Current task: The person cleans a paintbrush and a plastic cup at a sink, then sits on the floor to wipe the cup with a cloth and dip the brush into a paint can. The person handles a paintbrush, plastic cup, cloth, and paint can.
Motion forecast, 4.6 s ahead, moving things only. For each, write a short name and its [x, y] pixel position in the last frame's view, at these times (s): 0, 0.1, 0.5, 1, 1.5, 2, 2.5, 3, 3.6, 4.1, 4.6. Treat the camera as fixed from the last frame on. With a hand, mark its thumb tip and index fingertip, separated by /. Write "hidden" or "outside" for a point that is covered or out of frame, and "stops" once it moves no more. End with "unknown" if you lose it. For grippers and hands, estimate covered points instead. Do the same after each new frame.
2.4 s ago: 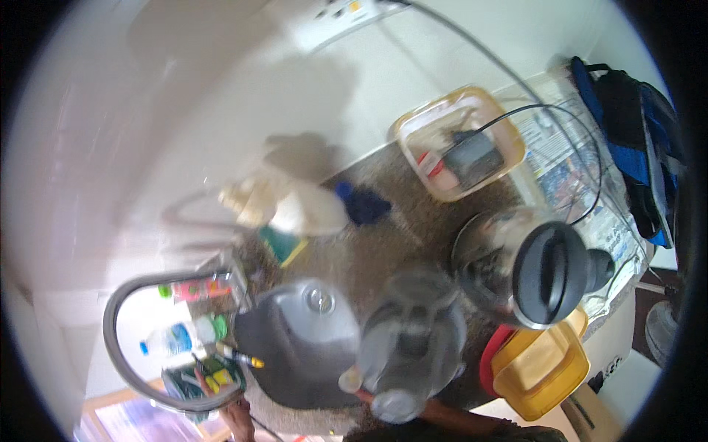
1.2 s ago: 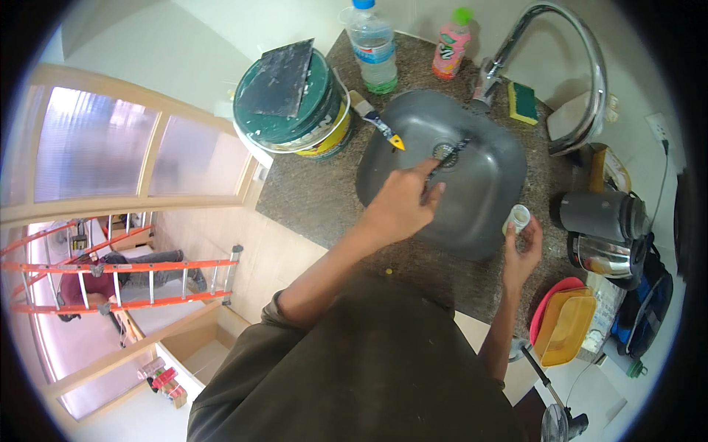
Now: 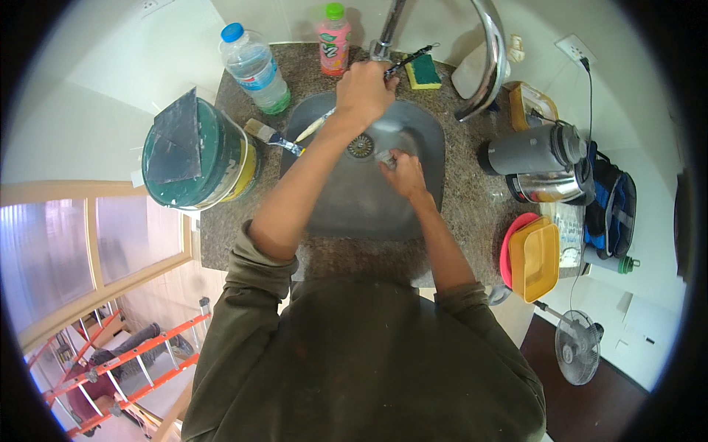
small translucent plastic cup: [386, 159] [383, 153] [384, 151] [413, 140] [419, 136] [420, 138] [419, 145] [395, 160] [428, 144] [428, 137] [426, 136]
thin black and white paintbrush: [389, 72] [389, 71] [389, 63] [388, 62] [380, 68] [379, 68] [380, 60] [387, 60] [375, 62] [368, 68] [366, 71]
left hand: [395, 81]/[387, 75] [394, 80]/[386, 73] [392, 71]/[388, 58] [389, 68]/[384, 61] [386, 73]/[382, 66] [385, 72]/[383, 66] [388, 66]/[385, 60] [390, 67]/[384, 59] [388, 68]/[380, 61] [381, 71]/[375, 65] [380, 75]/[375, 68]
right hand: [383, 166]/[391, 155] [380, 160]/[389, 150] [381, 157]/[392, 145] [408, 150]/[420, 135] [415, 145]/[428, 131] [416, 148]/[428, 135] [415, 154]/[429, 140] [391, 168]/[400, 157] [423, 156]/[437, 137] [423, 149]/[438, 132] [419, 148]/[436, 131]

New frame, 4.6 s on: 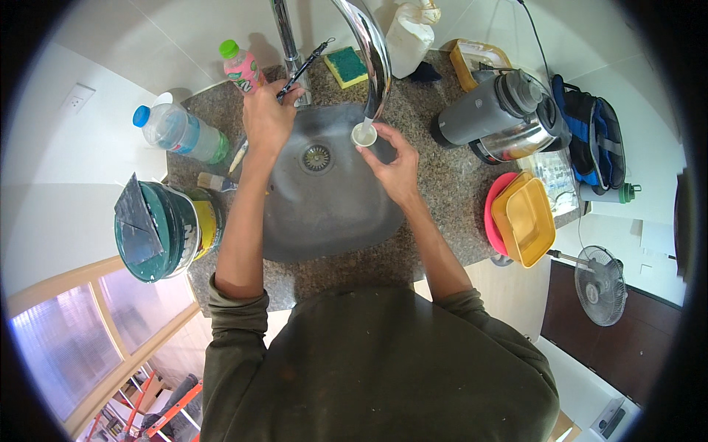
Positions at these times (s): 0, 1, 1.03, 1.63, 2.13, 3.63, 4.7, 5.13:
small translucent plastic cup: [364, 135] [352, 191] [351, 190] [359, 153] [362, 143] [360, 148] [364, 166] [356, 156]
thin black and white paintbrush: [282, 93] [295, 82] [295, 82] [288, 82] [284, 90] [286, 104] [249, 201] [255, 205]
left hand: [297, 91]/[291, 86] [303, 83]/[295, 78] [303, 83]/[296, 77] [302, 80]/[293, 76] [300, 87]/[294, 83] [302, 100]/[290, 92] [273, 203]/[267, 192] [275, 211]/[269, 196]
right hand: [361, 149]/[373, 126] [345, 182]/[359, 171] [344, 180]/[359, 172] [363, 167]/[385, 162] [365, 158]/[389, 157] [362, 161]/[385, 154] [363, 173]/[381, 161] [357, 167]/[372, 154]

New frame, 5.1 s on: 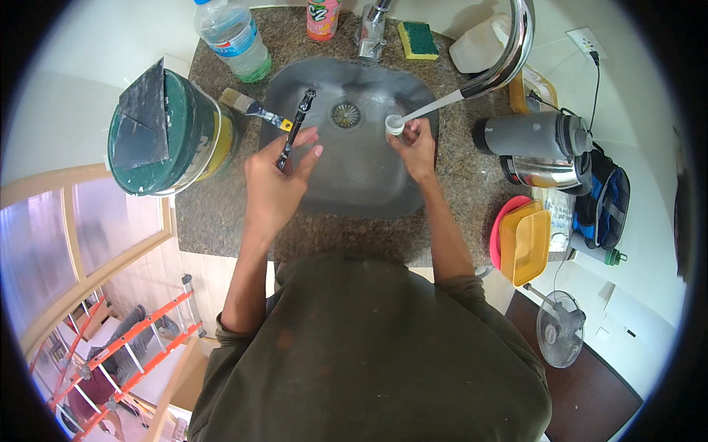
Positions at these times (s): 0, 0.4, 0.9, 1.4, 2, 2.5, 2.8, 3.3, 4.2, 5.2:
small translucent plastic cup: [394, 126] [396, 125] [401, 146] [395, 125] [408, 150] [394, 125] [392, 126] [411, 159] [400, 120] [407, 133]
thin black and white paintbrush: [292, 137] [288, 139] [289, 142] [283, 147] [289, 144] [285, 147] [287, 147] [291, 150] [286, 151] [284, 153]
left hand: [313, 151]/[311, 132] [313, 153]/[310, 132] [314, 157]/[310, 138] [309, 160]/[306, 139] [311, 160]/[310, 142] [309, 164]/[308, 142] [312, 163]/[311, 141] [315, 165]/[315, 145] [313, 164]/[313, 144] [309, 166]/[308, 147]
right hand: [391, 137]/[410, 130] [390, 133]/[413, 128] [398, 147]/[415, 133] [388, 136]/[409, 115] [406, 147]/[423, 131] [390, 138]/[400, 121] [389, 134]/[400, 118] [408, 162]/[418, 154] [396, 131]/[407, 117] [404, 140]/[413, 131]

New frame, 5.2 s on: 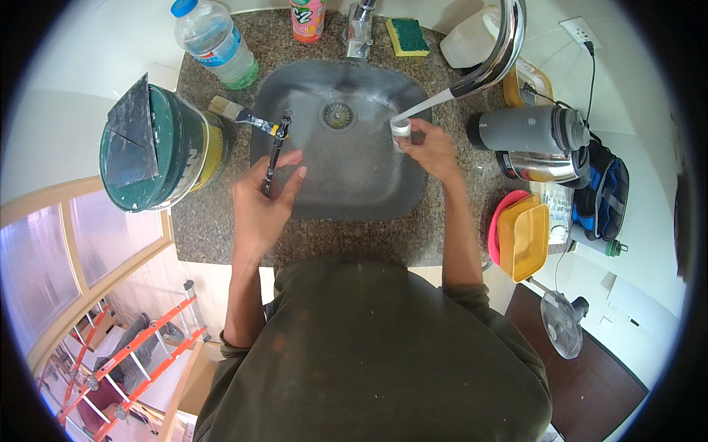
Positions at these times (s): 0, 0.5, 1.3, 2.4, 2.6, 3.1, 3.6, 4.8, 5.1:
small translucent plastic cup: [400, 133] [391, 125] [391, 123] [393, 133] [391, 129] [396, 150] [394, 119] [398, 119] [403, 114]
thin black and white paintbrush: [274, 161] [275, 160] [280, 161] [281, 164] [282, 164] [284, 164] [284, 164] [289, 161] [289, 162]
right hand: [398, 140]/[407, 130] [389, 134]/[395, 123] [390, 134]/[397, 119] [394, 139]/[400, 129] [391, 140]/[395, 124] [394, 148]/[402, 148] [395, 132]/[403, 118] [397, 131]/[408, 116] [399, 128]/[411, 111]

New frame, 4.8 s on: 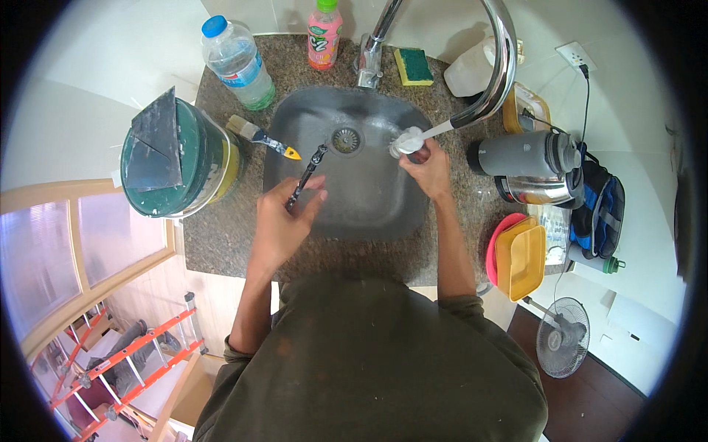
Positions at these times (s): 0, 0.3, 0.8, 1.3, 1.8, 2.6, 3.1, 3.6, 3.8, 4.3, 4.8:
small translucent plastic cup: [403, 146] [408, 141] [392, 175] [403, 152] [409, 152] [384, 170] [385, 157] [392, 147] [397, 152] [419, 182] [422, 185]
thin black and white paintbrush: [303, 182] [303, 183] [302, 184] [304, 184] [305, 180] [294, 188] [295, 187] [295, 188] [301, 184] [361, 79] [364, 76]
left hand: [320, 198]/[319, 181] [321, 198]/[321, 181] [320, 200]/[319, 184] [321, 201]/[319, 185] [321, 201]/[318, 184] [315, 202]/[313, 183] [315, 203]/[314, 185] [316, 201]/[315, 183] [321, 197]/[320, 178] [377, 87]/[368, 78] [381, 80]/[374, 71]
right hand: [402, 157]/[413, 143] [404, 155]/[415, 138] [391, 171]/[398, 173] [400, 161]/[407, 145] [405, 160]/[416, 144] [389, 164]/[388, 167] [385, 159]/[390, 154] [390, 155]/[401, 146] [398, 167]/[410, 152] [417, 193]/[419, 170] [426, 202]/[428, 170]

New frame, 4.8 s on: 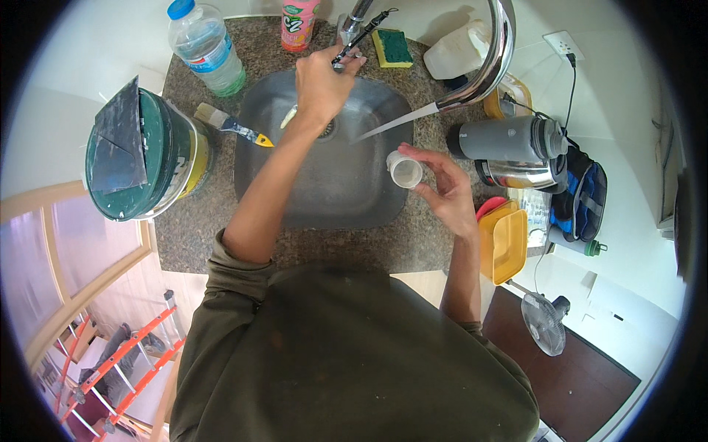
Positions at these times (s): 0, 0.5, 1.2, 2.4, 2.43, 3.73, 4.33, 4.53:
small translucent plastic cup: [404, 170] [398, 170] [358, 147] [355, 134] [346, 140] [203, 400] [122, 375] [98, 370]
thin black and white paintbrush: [341, 56] [342, 42] [232, 222] [236, 377] [233, 378] [208, 414] [128, 384] [105, 380]
left hand: [359, 61]/[351, 52] [361, 48]/[353, 42] [254, 238]/[245, 221] [246, 376]/[239, 372] [241, 376]/[234, 372] [207, 404]/[212, 401] [124, 378]/[129, 377] [101, 375]/[104, 373]
right hand: [408, 188]/[410, 155] [403, 191]/[409, 159] [354, 169]/[354, 151] [372, 128]/[356, 110] [360, 136]/[341, 116] [140, 281]/[141, 278] [117, 357]/[120, 358] [100, 370]/[103, 370]

